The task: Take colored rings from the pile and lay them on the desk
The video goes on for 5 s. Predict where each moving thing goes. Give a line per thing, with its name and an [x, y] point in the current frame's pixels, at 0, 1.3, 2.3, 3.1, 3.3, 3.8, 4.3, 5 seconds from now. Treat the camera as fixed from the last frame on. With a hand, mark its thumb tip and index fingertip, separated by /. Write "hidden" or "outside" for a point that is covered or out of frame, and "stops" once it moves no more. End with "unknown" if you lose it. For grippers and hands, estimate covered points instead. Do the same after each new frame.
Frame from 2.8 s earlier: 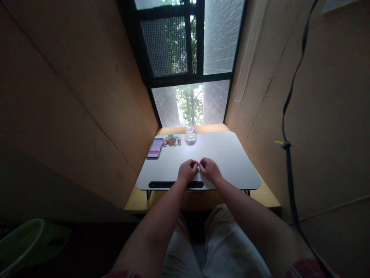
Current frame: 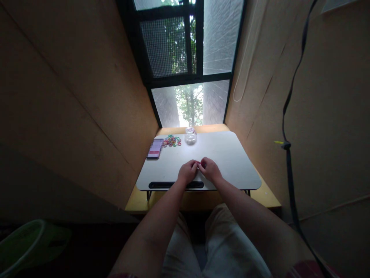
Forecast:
purple ring: [198, 164] [199, 165] [196, 151] [198, 147] stops
left hand: [197, 164]/[200, 164] [198, 165]/[198, 165] [197, 150]/[195, 151] [196, 146]/[195, 146] [200, 148]/[202, 145] [198, 154]/[200, 145] [191, 158]/[186, 150] [187, 149]/[183, 145]

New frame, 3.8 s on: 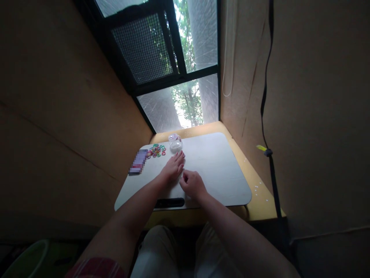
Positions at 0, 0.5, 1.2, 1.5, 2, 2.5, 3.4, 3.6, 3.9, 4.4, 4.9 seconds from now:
left hand: [182, 165]/[184, 154] [174, 169]/[170, 160] [170, 160]/[167, 155] [170, 165]/[168, 158] [171, 172]/[169, 161] [167, 171]/[169, 163] [159, 164]/[156, 157] [157, 162]/[157, 158] [158, 162]/[156, 157] [159, 163]/[157, 158] [165, 163]/[159, 158]

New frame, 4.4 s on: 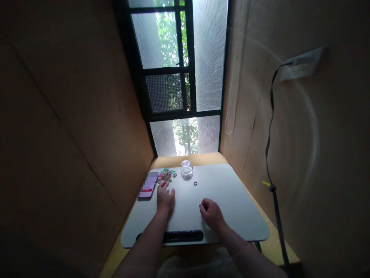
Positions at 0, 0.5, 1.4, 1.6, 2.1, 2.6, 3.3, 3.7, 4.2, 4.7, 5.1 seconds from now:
pinkish-red ring: hidden hidden [172, 190] [171, 189] [169, 189] [191, 202] [198, 206] stops
left hand: [172, 189]/[169, 183] [178, 190]/[171, 184] [173, 191]/[175, 189] [172, 190]/[172, 186] [169, 189]/[170, 188] [190, 200]/[191, 198] [197, 204]/[198, 206] [198, 207]/[199, 206] [195, 205]/[195, 202] [196, 204]/[195, 202] [198, 206]/[197, 203]

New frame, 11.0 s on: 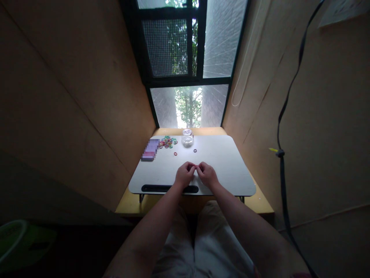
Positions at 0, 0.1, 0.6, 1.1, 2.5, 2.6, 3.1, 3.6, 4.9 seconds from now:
left hand: [194, 167]/[195, 167] [195, 166]/[195, 167] [194, 169]/[195, 168] [193, 168]/[195, 166] [196, 169]/[197, 167] [195, 169]/[197, 167] [195, 168]/[196, 167] [195, 170]/[198, 169] [195, 175]/[203, 167]

